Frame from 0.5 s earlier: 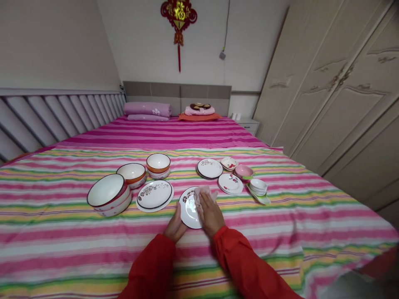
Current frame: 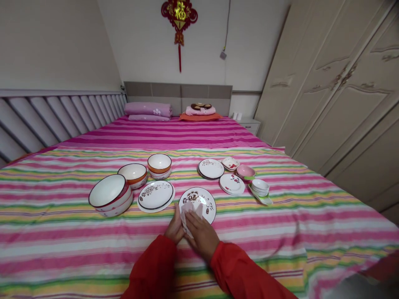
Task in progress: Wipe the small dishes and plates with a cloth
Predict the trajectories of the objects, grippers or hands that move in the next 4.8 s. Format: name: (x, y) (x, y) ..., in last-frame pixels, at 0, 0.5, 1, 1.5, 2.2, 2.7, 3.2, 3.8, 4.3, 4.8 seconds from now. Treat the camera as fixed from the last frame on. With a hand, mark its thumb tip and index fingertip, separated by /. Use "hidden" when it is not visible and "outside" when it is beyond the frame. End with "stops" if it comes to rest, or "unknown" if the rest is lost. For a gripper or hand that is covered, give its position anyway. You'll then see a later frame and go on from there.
pale pink wiping cloth: (190, 215) (199, 218) (217, 211) (210, 212) (201, 213) (198, 192) (196, 215) (193, 192) (203, 215) (202, 193)
left hand: (180, 203)/(197, 201) (180, 202)/(195, 199) (185, 205)/(191, 196) (183, 203)/(195, 196) (185, 203)/(199, 201) (183, 203)/(195, 196) (183, 202)/(199, 202) (182, 202)/(193, 196) (185, 203)/(200, 202) (184, 203)/(195, 197)
right hand: (186, 232)/(182, 215) (200, 227)/(192, 221) (213, 198)/(212, 197) unknown

